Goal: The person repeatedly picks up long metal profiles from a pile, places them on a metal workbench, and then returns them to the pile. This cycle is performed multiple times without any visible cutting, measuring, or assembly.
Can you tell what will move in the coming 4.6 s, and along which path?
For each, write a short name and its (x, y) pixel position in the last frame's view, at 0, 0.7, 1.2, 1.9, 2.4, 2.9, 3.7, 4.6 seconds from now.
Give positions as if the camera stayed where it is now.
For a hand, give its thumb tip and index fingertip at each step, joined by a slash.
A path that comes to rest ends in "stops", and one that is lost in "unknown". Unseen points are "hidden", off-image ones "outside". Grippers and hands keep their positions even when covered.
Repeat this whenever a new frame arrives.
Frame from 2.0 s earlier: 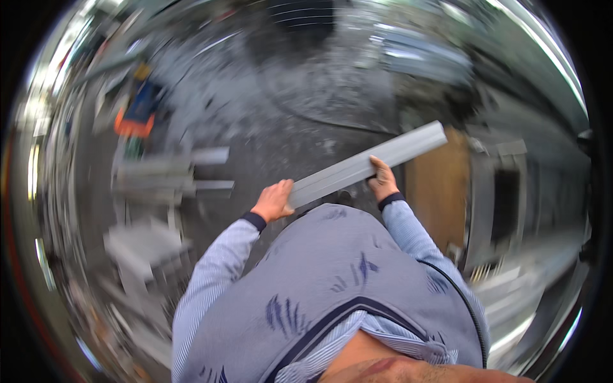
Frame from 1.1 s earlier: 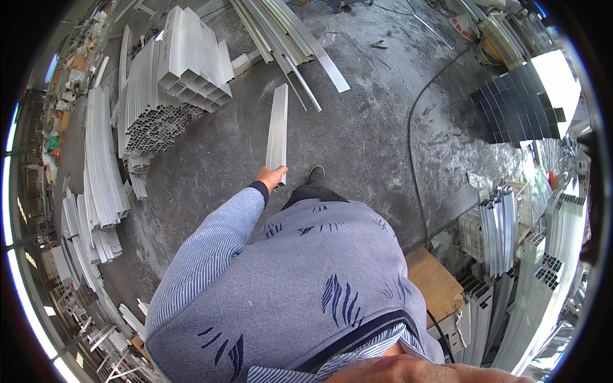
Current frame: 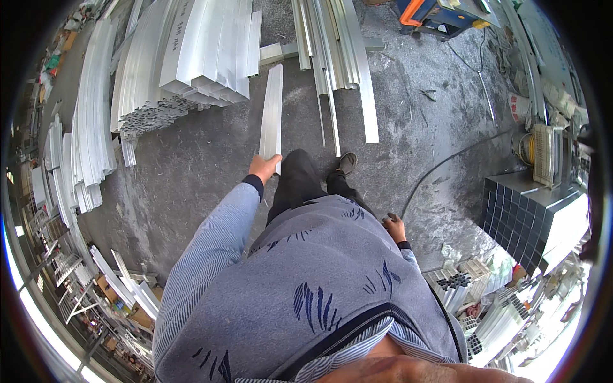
silver aluminium profile: (272, 115) (269, 31) (266, 39) (265, 46) (266, 37) (266, 37) hidden hidden
left hand: (279, 156)/(267, 159) (279, 59)/(263, 64) (275, 62)/(261, 65) (272, 71)/(260, 70) (274, 98)/(265, 99) (263, 116)/(256, 115) (364, 185)/(363, 176) (420, 261)/(420, 254)
right hand: (383, 221)/(384, 216) (371, 225)/(370, 228) (362, 219)/(361, 224) (369, 215)/(369, 222) (363, 218)/(362, 223) (313, 225)/(313, 220) (289, 271)/(288, 267) (378, 346)/(380, 346)

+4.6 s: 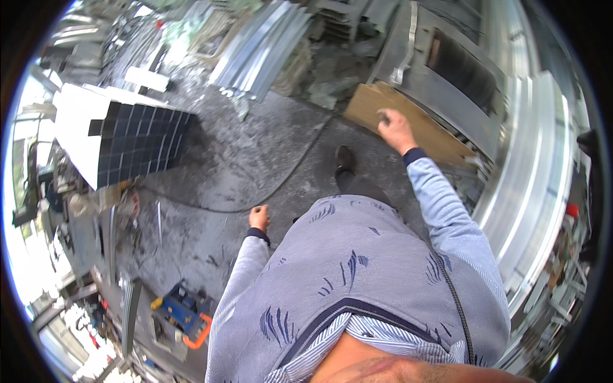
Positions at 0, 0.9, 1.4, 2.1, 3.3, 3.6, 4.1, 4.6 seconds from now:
grooved silver aluminium profile: hidden hidden (253, 52) (264, 46) (419, 94) (429, 116) (445, 93) (455, 54)
left hand: (267, 204)/(265, 207) (232, 89)/(220, 75) (238, 85)/(227, 74) (247, 96)/(232, 86) (380, 184)/(372, 171) (396, 202)/(388, 192) (425, 162)/(417, 159) (443, 110)/(436, 110)
right hand: (382, 122)/(379, 112) (380, 72)/(379, 64) (382, 74)/(381, 66) (371, 67)/(373, 61) (394, 128)/(386, 124) (407, 144)/(401, 142) (432, 109)/(452, 98) (437, 59)/(450, 49)

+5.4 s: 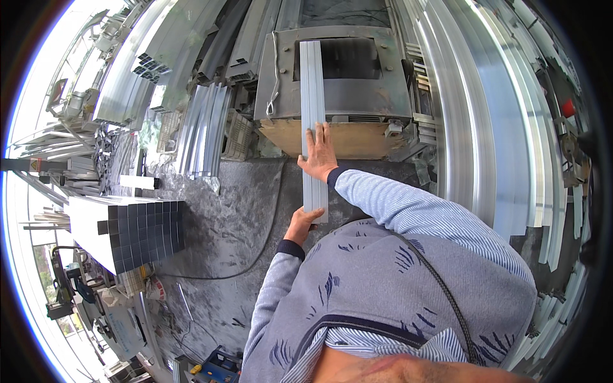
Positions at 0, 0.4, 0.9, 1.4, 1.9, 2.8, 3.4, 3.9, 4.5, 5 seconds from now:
grooved silver aluminium profile: (313, 129) (309, 136) (312, 56) (319, 86) (314, 135) (312, 59) (312, 102) (310, 148) (307, 56) (315, 79)
left hand: (322, 208)/(320, 207) (318, 217)/(316, 215) (318, 120)/(316, 122) (328, 158)/(325, 159) (320, 218)/(317, 215) (319, 120)/(299, 118) (325, 185)/(304, 177) (322, 233)/(302, 229) (319, 122)/(297, 114) (329, 155)/(306, 146)
right hand: (301, 157)/(310, 130) (297, 168)/(306, 141) (300, 76)/(308, 57) (308, 109)/(316, 86) (301, 167)/(311, 138) (303, 66)/(315, 48) (300, 135)/(303, 108) (297, 193)/(301, 163) (294, 80)/(299, 57) (303, 109)/(306, 83)

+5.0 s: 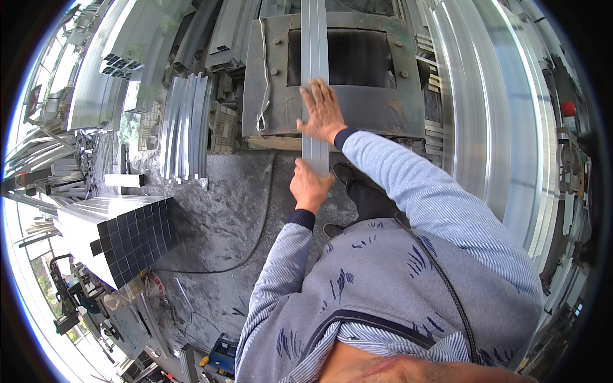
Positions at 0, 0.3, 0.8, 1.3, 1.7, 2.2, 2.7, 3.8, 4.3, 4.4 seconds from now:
grooved silver aluminium profile: (315, 84) (315, 122) (311, 169) (312, 195) (314, 199) (314, 199) (312, 196) (309, 82) (308, 105) (308, 111)
left hand: (330, 176)/(305, 166) (329, 214)/(304, 204) (325, 250)/(300, 241) (325, 268)/(300, 261) (311, 264)/(301, 257) (314, 267)/(316, 258) (319, 267)/(320, 258) (317, 157)/(314, 152) (317, 186)/(315, 179) (317, 194)/(315, 187)
right hand: (300, 121)/(304, 89) (301, 162)/(301, 130) (297, 206)/(297, 175) (307, 220)/(312, 190) (312, 225)/(308, 219) (310, 222)/(314, 213) (320, 226)/(320, 211) (293, 96)/(300, 68) (294, 126)/(298, 96) (294, 135)/(298, 104)

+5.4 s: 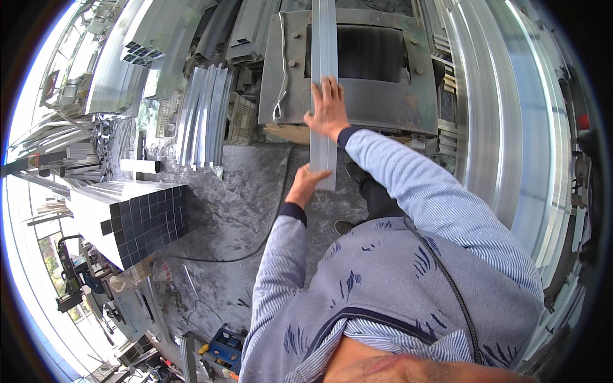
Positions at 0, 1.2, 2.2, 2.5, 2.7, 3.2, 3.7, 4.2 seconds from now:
grooved silver aluminium profile: (324, 89) (319, 159) (328, 54) (327, 95) (325, 126) (320, 147) (330, 50) (332, 97)
left hand: (330, 171)/(328, 165) (320, 246)/(317, 237) (336, 134)/(309, 122) (337, 191)/(312, 178) (333, 220)/(311, 208) (331, 238)/(312, 231) (336, 129)/(312, 115) (336, 193)/(315, 181)
right hand: (309, 112)/(315, 84) (303, 197)/(310, 163) (312, 72)/(318, 46) (312, 127)/(315, 97) (311, 162)/(314, 132) (308, 191)/(308, 164) (314, 66)/(315, 44) (316, 135)/(314, 112)

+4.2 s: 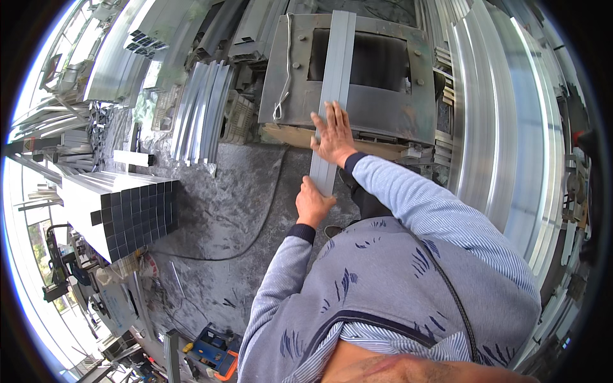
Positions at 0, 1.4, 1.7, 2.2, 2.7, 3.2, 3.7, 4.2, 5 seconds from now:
grooved silver aluminium profile: (333, 101) (267, 146) (321, 124) (335, 77) (328, 132) (325, 152) (328, 72) (325, 120) (321, 135)
left hand: (331, 197)/(311, 183) (269, 241)/(242, 233) (320, 224)/(308, 216) (338, 157)/(333, 152) (324, 224)/(319, 214) (320, 244)/(317, 235) (329, 149)/(325, 145) (322, 211)/(319, 201) (308, 234)/(318, 222)
right hand: (315, 138)/(314, 114) (263, 161)/(269, 132) (304, 127)/(313, 123) (322, 66)/(334, 47) (312, 135)/(321, 111) (308, 164)/(318, 139) (316, 61)/(329, 40) (310, 124)/(329, 98) (309, 136)/(330, 109)

